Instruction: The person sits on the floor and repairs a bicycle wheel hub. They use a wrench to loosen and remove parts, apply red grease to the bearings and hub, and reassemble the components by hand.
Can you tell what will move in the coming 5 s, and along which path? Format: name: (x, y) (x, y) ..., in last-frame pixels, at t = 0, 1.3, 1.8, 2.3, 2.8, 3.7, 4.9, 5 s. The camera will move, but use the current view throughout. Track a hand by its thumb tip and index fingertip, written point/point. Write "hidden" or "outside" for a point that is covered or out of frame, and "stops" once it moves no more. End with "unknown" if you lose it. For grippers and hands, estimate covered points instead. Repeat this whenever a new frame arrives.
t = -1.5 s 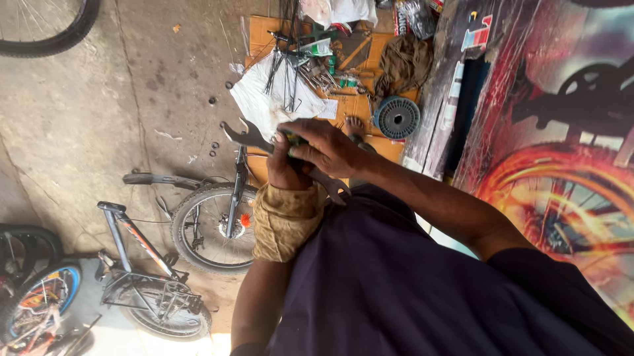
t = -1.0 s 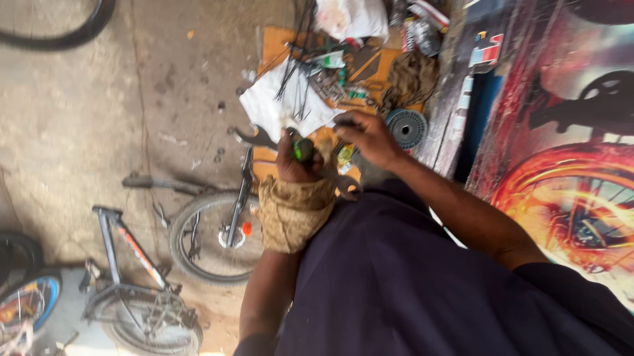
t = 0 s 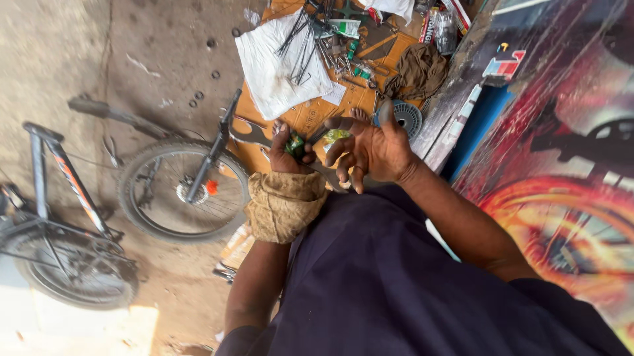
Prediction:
large double-ended wrench: (285, 153) (251, 94) (183, 189) (126, 212) (201, 175) (166, 188) (208, 148) (206, 152)
beige rag: (285, 205) (252, 111) (175, 206) (123, 216) (191, 184) (154, 193) (231, 168) (229, 169)
blue plastic spool: (402, 119) (400, 91) (271, 86) (261, 135) (302, 144) (305, 133) stops
small green box: (294, 146) (299, 146) (233, 186) (216, 223) (246, 168) (188, 180) (201, 160) (201, 158)
silver bearing rings: hidden (286, 134) (239, 183) (189, 218) (234, 167) (200, 174) (219, 133) (220, 132)
left hand: (283, 129)/(292, 130) (286, 134)/(297, 136) (240, 186)/(249, 181) (189, 224)/(193, 216) (239, 163)/(238, 161) (203, 165)/(207, 169) (219, 134)/(222, 137) (214, 138)/(218, 139)
right hand: (392, 99)/(327, 125) (404, 101)/(412, 92) (310, 103)/(311, 96) (282, 132)/(279, 130) (311, 143)/(314, 143) (269, 148)/(271, 146) (206, 124)/(213, 137) (207, 125)/(213, 137)

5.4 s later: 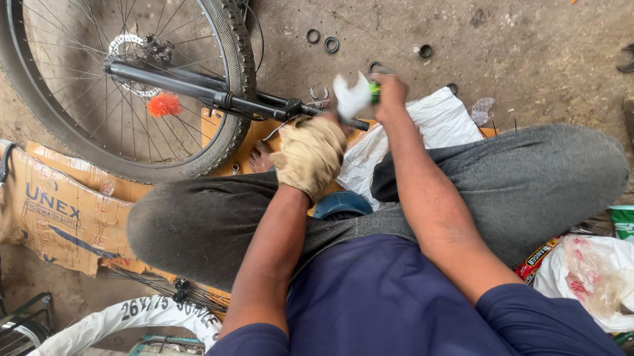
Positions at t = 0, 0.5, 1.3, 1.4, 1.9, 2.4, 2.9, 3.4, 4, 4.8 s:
large double-ended wrench: (345, 114) (351, 165) (332, 159) stops
beige rag: (309, 156) (303, 159) (246, 138) (293, 132) stops
bicycle wheel with fork: (121, 65) (121, 65) (121, 65) (121, 65) (137, 61) (126, 72) (146, 58) (145, 52) (138, 62) (140, 69)
small green box: (373, 92) (383, 108) stops
silver bearing rings: (374, 67) (391, 63) (350, 53) (361, 58) (379, 49) (396, 32) (402, 35) (412, 71) (394, 72) (322, 71)
left hand: (351, 131)/(341, 130) (325, 153)/(318, 149) (291, 161)/(286, 164) (303, 123)/(298, 123) (290, 120)/(285, 112) (283, 56)/(281, 50) (301, 74)/(301, 65) (299, 71)/(303, 63) (298, 63)/(302, 56) (300, 60)/(301, 53)
right hand: (374, 74)/(379, 67) (407, 49)/(394, 50) (356, 32)/(350, 37) (368, 33)/(366, 32) (393, 30)/(384, 35) (408, 26)/(395, 24) (419, 22)/(400, 23) (420, 54)/(417, 57) (403, 52)/(400, 58) (322, 43)/(323, 54)

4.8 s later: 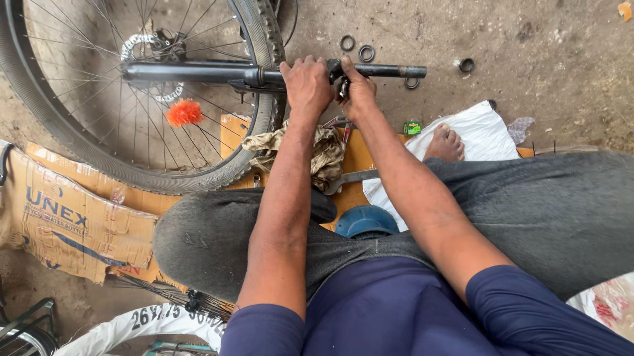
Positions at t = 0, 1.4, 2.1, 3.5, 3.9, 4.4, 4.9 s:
large double-ended wrench: (357, 176) (357, 176) (357, 176) (384, 172) (407, 108) (387, 74) (370, 63)
bicycle wheel with fork: (139, 71) (142, 80) (141, 83) (134, 85) (128, 85) (122, 70) (123, 72)
silver bearing rings: (343, 89) (379, 101) stops
left hand: (321, 76)/(322, 69) (321, 72)/(327, 62) (321, 73)/(327, 61) (315, 48)/(317, 40) (315, 44)/(319, 37) (318, 41)/(322, 33) (319, 39)/(321, 31)
right hand: (345, 57)/(344, 68) (452, 55)/(448, 57) (442, 67)/(449, 48) (376, 176)/(377, 167) (404, 105)/(407, 86) (391, 59)/(394, 42) (376, 56)/(389, 39)

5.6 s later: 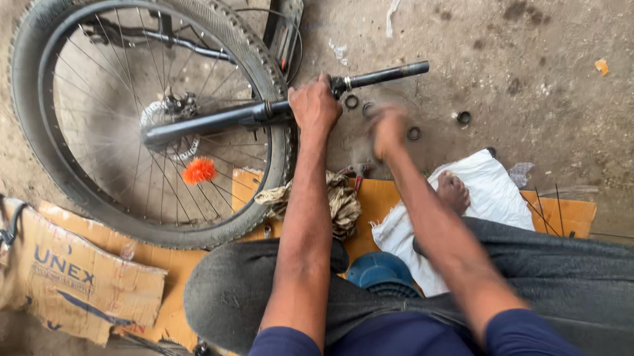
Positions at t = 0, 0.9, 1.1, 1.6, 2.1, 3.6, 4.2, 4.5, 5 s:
large double-ended wrench: (378, 133) (397, 132) (422, 102) (394, 121) (378, 107) (399, 107) (375, 116) (381, 106) (397, 123)
right hand: (377, 118)/(375, 110) (395, 121)/(406, 98) (418, 94)/(429, 80) (395, 96)/(397, 87) (378, 96)/(383, 66) (389, 111)/(398, 92) (374, 114)/(378, 91) (371, 95)/(367, 85) (389, 118)/(394, 109)

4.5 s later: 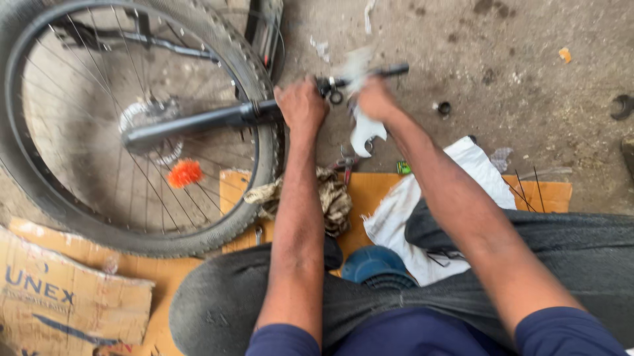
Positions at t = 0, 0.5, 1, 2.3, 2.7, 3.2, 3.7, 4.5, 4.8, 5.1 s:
large double-ended wrench: (364, 102) (382, 118) (358, 116) (372, 134) (387, 120) (370, 105) (362, 94) (338, 179) stops
bicycle wheel with fork: (139, 136) (141, 143) (140, 141) (149, 131) (144, 130) (136, 134) (139, 132) (146, 132) (152, 124) (154, 124)
right hand: (354, 92)/(350, 81) (373, 113)/(377, 105) (362, 103)/(359, 98) (367, 113)/(370, 111) (385, 121)/(388, 111) (371, 104)/(373, 92) (355, 96)/(356, 82) (343, 81)/(331, 72) (348, 91)/(341, 70) (384, 80)/(380, 65)

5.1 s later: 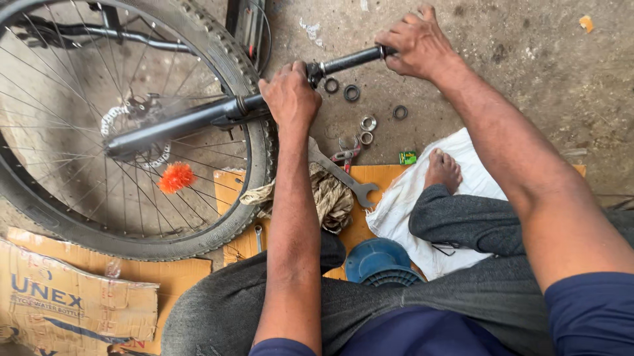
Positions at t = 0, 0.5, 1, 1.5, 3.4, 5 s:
bicycle wheel with fork: (124, 143) (130, 136) (134, 129) (139, 102) hidden hidden
left hand: (299, 84)/(303, 72) (297, 79)/(302, 72) (297, 79)/(300, 70) (445, 40)/outside outside outside
right hand: (385, 58)/(379, 42) (380, 68)/(381, 43) (386, 56)/(394, 40) (565, 45)/(551, 40) outside unknown

